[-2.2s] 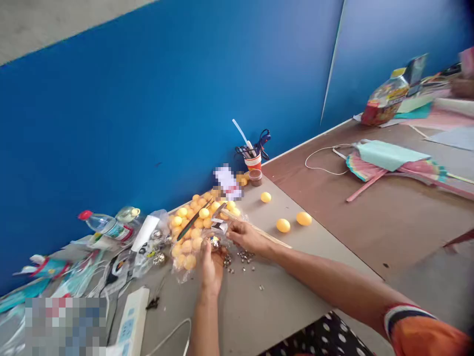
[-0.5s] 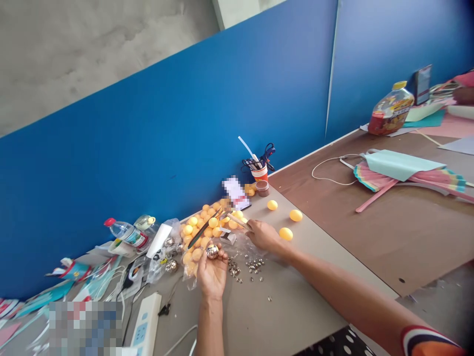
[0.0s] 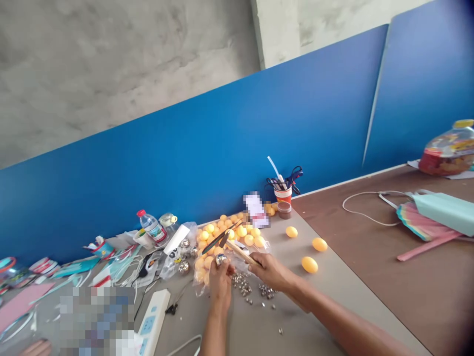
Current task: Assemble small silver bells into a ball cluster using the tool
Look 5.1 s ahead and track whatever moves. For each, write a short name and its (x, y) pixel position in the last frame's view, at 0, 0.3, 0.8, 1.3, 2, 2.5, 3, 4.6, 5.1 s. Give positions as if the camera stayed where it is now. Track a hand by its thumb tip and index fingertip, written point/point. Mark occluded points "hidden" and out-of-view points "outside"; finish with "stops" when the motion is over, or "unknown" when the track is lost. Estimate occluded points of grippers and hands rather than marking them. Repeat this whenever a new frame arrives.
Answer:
wooden-handled hammer: (257, 265) (259, 269) (254, 276) (253, 271) (251, 272) (249, 270) (248, 267) (271, 252) (275, 255)
right hand: (251, 267)/(256, 272) (251, 268)/(253, 273) (251, 278)/(253, 281) (252, 278)/(251, 279) (255, 282)/(254, 283) unknown

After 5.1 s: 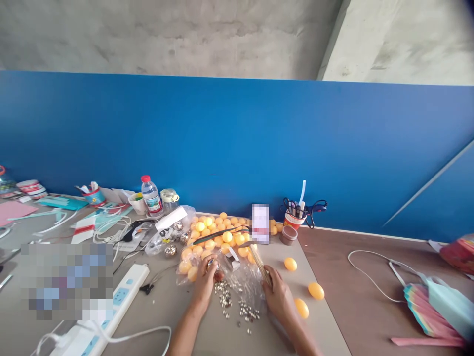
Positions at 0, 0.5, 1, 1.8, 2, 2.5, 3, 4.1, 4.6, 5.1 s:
silver-studded ball cluster: (211, 265) (211, 264) (212, 263) (213, 265) (215, 265) (225, 265) (228, 265) (225, 259) (228, 259) (229, 259)
wooden-handled hammer: (265, 276) (269, 289) stops
left hand: (215, 259)/(216, 258) (215, 259)/(215, 257) (219, 259)/(216, 252) (217, 260)/(218, 258) (219, 263)/(219, 258) (231, 265)/(231, 259) (222, 258)/(227, 246) (223, 260)/(226, 248) (225, 258)/(229, 252) (227, 259)/(230, 252)
right hand: (267, 282)/(262, 268) (248, 312)/(237, 305) (245, 314)/(236, 305) (250, 301)/(244, 304) (252, 300)/(249, 301) (250, 291)/(249, 293) (248, 287)/(248, 292) (238, 263)/(238, 267) stops

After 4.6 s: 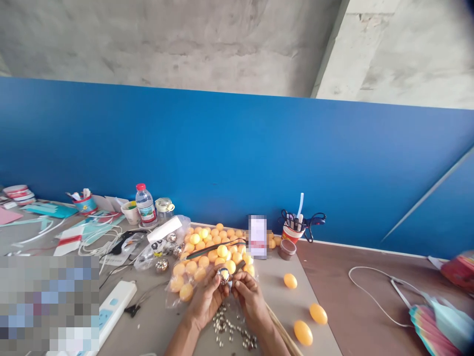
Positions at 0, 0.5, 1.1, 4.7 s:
right hand: (236, 280)/(236, 283) (236, 281)/(236, 284) (234, 282)/(235, 285) (228, 287)/(229, 290)

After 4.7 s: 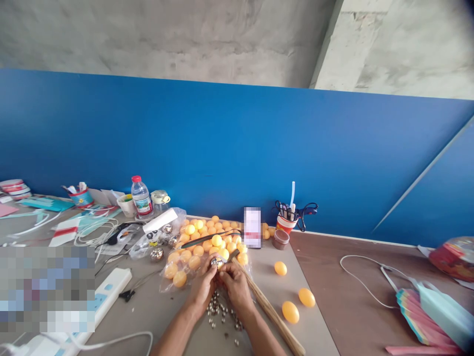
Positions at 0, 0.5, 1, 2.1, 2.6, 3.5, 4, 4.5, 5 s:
silver-studded ball cluster: (217, 262) (218, 263) (219, 264) (207, 260) (212, 262) (218, 264) (218, 264) (219, 265) (213, 262)
left hand: (216, 264)/(217, 255) (217, 264)/(218, 256) (217, 264)/(219, 257) (204, 253)/(208, 259) (209, 255)/(214, 260) (217, 263)/(220, 259) (218, 263)/(220, 260) (220, 264)/(222, 261) (210, 256)/(215, 259)
right hand: (220, 273)/(221, 276) (220, 271)/(223, 279) (223, 267)/(226, 278) (220, 288)/(214, 290) (225, 268)/(227, 274) (223, 269)/(224, 275) stops

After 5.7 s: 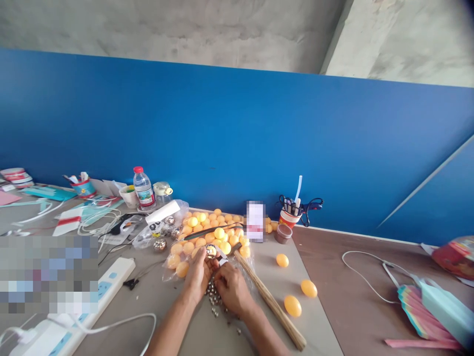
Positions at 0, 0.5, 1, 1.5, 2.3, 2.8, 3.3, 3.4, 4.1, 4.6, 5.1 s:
silver-studded ball cluster: (210, 252) (210, 249) (212, 249) (216, 251) (223, 257) (223, 258) (220, 255) (215, 251) (205, 252) (209, 254) (211, 256)
wooden-handled hammer: (266, 294) (266, 294) (266, 294) (266, 294) (266, 294) (266, 294) (266, 294) (266, 294) (262, 285) (248, 278) (245, 279)
left hand: (207, 246)/(212, 252) (211, 249)/(211, 249) (211, 247)/(213, 250) (215, 250)/(215, 241) (222, 258)/(222, 249) (225, 261)/(225, 252) (219, 253)/(220, 246) (213, 248)/(215, 243) (199, 242)/(208, 251) (207, 244)/(210, 254) (208, 245)/(213, 259)
right hand: (222, 282)/(217, 285) (230, 266)/(230, 269) (228, 259)/(229, 265) (229, 259)/(230, 263) (227, 260)/(228, 263) (227, 262)/(229, 267) (233, 255)/(236, 259) (238, 257)/(239, 257) (247, 259)/(243, 256) (238, 258)/(232, 255) (234, 260)/(227, 258)

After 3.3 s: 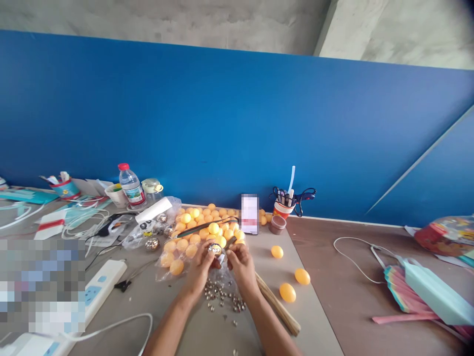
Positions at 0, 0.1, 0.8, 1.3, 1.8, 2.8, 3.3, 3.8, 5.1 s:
silver-studded ball cluster: (215, 250) (209, 247) (199, 248) (203, 250) (205, 252) (208, 255) (210, 255) hidden (199, 253)
wooden-handled hammer: (261, 285) (261, 285) (257, 277) (243, 271) (241, 273) (238, 266) (239, 265) (243, 264) (262, 284)
left hand: (214, 249)/(215, 242) (207, 245)/(209, 239) (192, 239)/(203, 247) (201, 241)/(205, 250) (202, 242)/(208, 255) stops
right hand: (228, 250)/(231, 253) (233, 251)/(234, 251) (242, 253)/(238, 250) (233, 253)/(227, 250) (229, 255)/(222, 253) (232, 253)/(226, 252) (232, 254)/(226, 252) stops

